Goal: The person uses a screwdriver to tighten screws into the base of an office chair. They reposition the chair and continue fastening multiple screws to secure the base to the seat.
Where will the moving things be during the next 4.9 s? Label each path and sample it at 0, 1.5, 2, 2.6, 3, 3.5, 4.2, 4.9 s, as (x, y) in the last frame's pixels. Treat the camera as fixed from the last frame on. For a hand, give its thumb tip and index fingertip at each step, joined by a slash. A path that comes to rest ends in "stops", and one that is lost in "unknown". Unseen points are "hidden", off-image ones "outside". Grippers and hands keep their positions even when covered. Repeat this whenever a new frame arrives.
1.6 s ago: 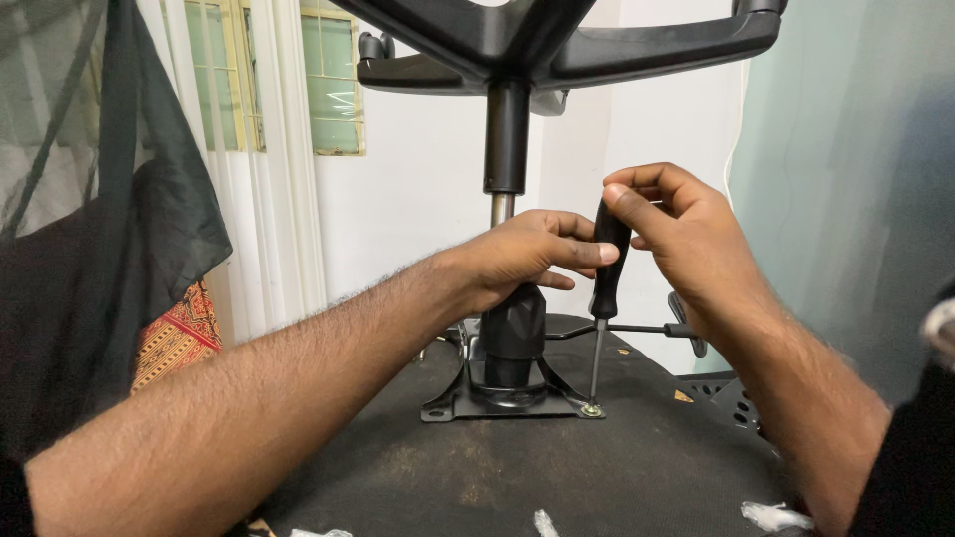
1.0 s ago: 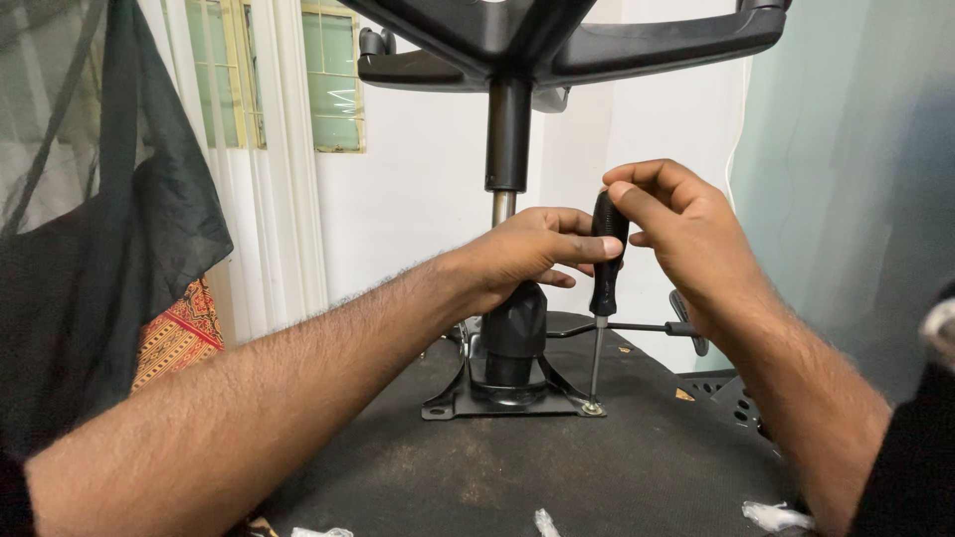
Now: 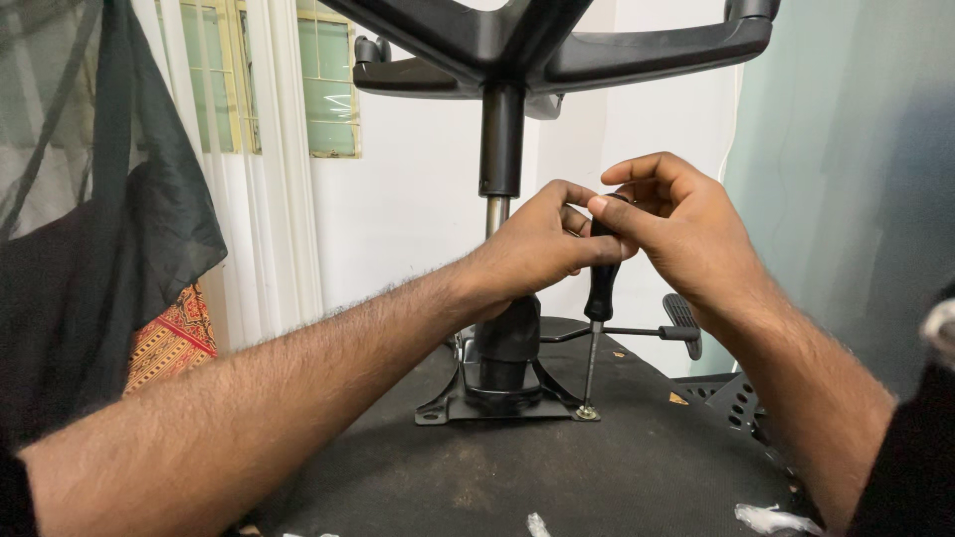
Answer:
right hand: (603, 203)/(608, 188) (608, 203)/(615, 193) (607, 202)/(620, 187) (628, 193)/(606, 188) (610, 202)/(619, 184) (608, 199)/(617, 184) (612, 186)/(627, 166) (603, 195)/(622, 171)

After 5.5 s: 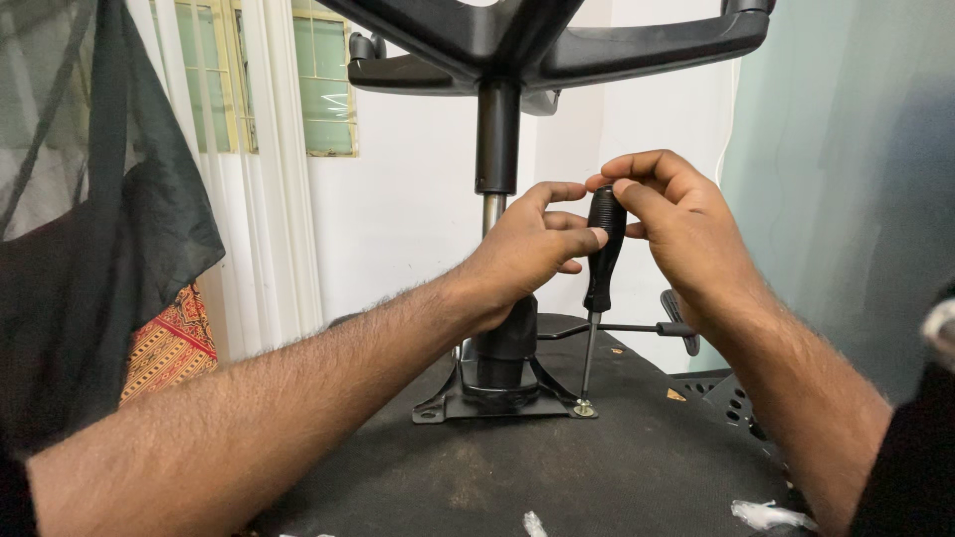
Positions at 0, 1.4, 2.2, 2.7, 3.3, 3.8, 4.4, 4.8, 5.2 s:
left hand: (597, 237)/(580, 194) (606, 235)/(584, 199) (605, 236)/(583, 198) (620, 250)/(582, 203) (621, 253)/(580, 205) (604, 246)/(582, 196) (604, 240)/(583, 191) (619, 252)/(576, 202) (597, 232)/(586, 182)
right hand: (623, 183)/(607, 174) (627, 184)/(612, 170) (627, 188)/(612, 169) (605, 196)/(618, 171) (598, 197)/(614, 172) (623, 180)/(614, 166) (629, 181)/(613, 166) (593, 193)/(620, 163) (622, 183)/(606, 166)

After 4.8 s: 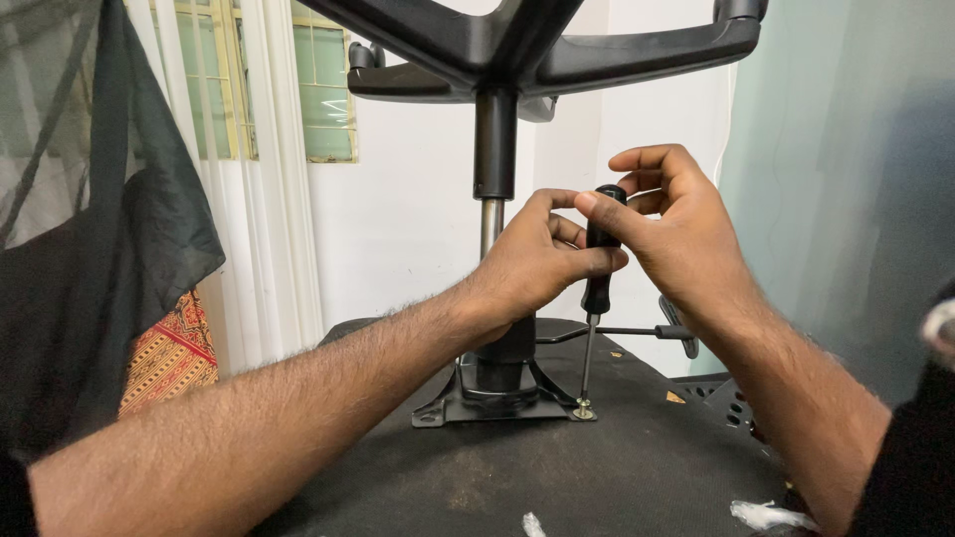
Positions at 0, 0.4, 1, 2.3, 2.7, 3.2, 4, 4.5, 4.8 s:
left hand: (615, 256)/(573, 206) (594, 236)/(583, 187) (601, 245)/(584, 189) (585, 237)/(573, 181) (595, 241)/(568, 182) (590, 238)/(566, 180) (596, 242)/(566, 188) stops
right hand: (590, 198)/(616, 168) (618, 188)/(602, 171) (589, 202)/(607, 182) (608, 190)/(598, 178) (586, 203)/(606, 181) (602, 185)/(600, 176) (599, 188)/(608, 171) (609, 192)/(608, 170) (598, 189)/(610, 168)

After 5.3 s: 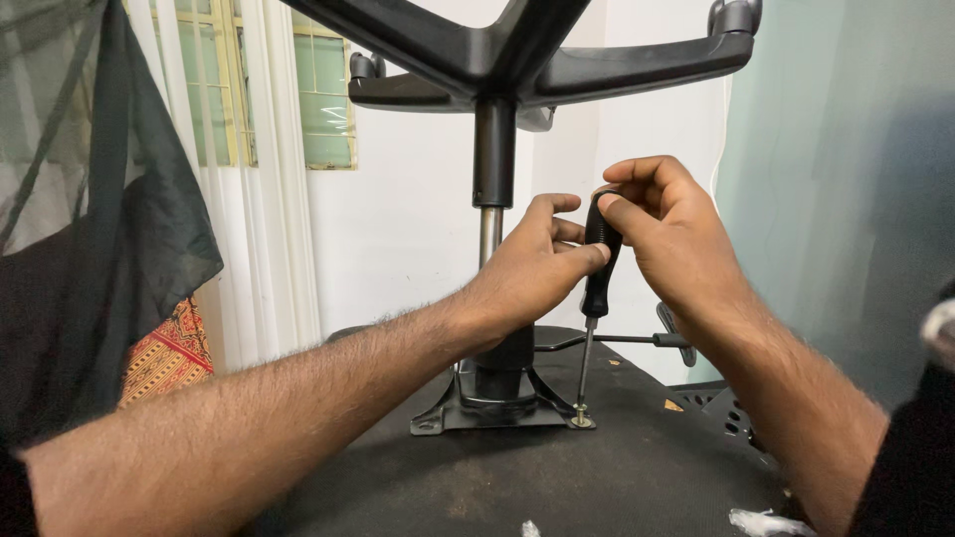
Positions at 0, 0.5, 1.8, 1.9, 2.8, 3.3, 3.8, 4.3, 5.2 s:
left hand: (599, 251)/(570, 203) (606, 259)/(573, 212) (591, 255)/(569, 211) (590, 257)/(569, 211) (595, 260)/(572, 218) (608, 275)/(577, 250) (598, 266)/(576, 234) (602, 262)/(579, 245) (598, 267)/(584, 243)
right hand: (610, 202)/(611, 181) (597, 204)/(615, 180) (609, 197)/(600, 183) (609, 199)/(592, 189) (603, 216)/(586, 191) (580, 219)/(596, 194) (596, 212)/(597, 192) (598, 216)/(595, 194) (612, 209)/(600, 191)

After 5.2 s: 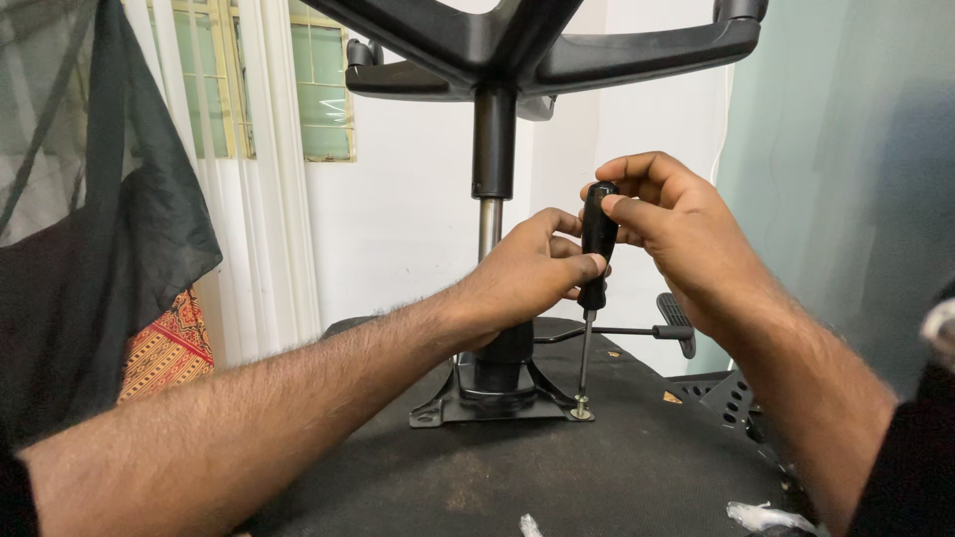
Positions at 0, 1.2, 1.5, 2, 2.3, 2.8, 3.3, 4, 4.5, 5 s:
left hand: (598, 259)/(583, 235) (612, 273)/(580, 249) (605, 266)/(586, 247) (611, 273)/(584, 255) (602, 261)/(586, 234) (605, 266)/(576, 244) (607, 264)/(581, 245) (608, 269)/(584, 240) (600, 266)/(587, 237) (608, 267)/(583, 241)
right hand: (612, 199)/(600, 182) (588, 209)/(603, 183) (607, 208)/(600, 183) (593, 205)/(606, 184) (615, 198)/(601, 180) (595, 208)/(595, 188) (599, 205)/(599, 186) (596, 206)/(604, 188) (613, 200)/(602, 179) (606, 203)/(605, 188)

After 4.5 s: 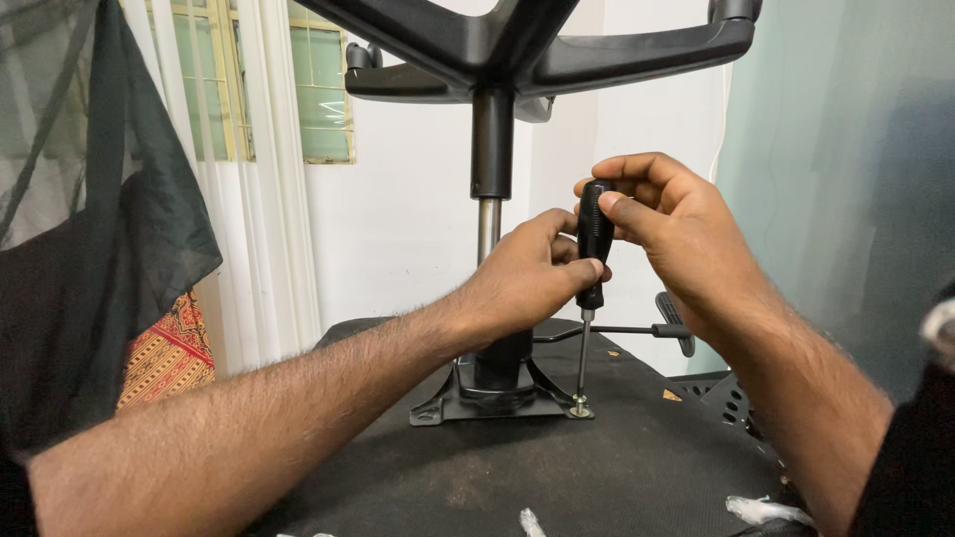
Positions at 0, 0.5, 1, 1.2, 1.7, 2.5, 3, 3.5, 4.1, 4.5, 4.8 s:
left hand: (597, 263)/(583, 234) (605, 264)/(580, 238) (607, 268)/(578, 240) (607, 268)/(573, 243) (602, 271)/(577, 244) (607, 273)/(577, 248) (593, 277)/(580, 250) (599, 270)/(577, 244) (608, 284)/(579, 256) (594, 276)/(586, 251) (599, 279)/(580, 253)
right hand: (609, 197)/(598, 176) (602, 201)/(601, 185) (594, 202)/(599, 184) (599, 204)/(598, 187) (594, 206)/(596, 187) (591, 209)/(591, 187) (602, 200)/(591, 181) (593, 210)/(590, 184) (590, 209)/(594, 187) (615, 196)/(596, 177) (597, 206)/(600, 185)

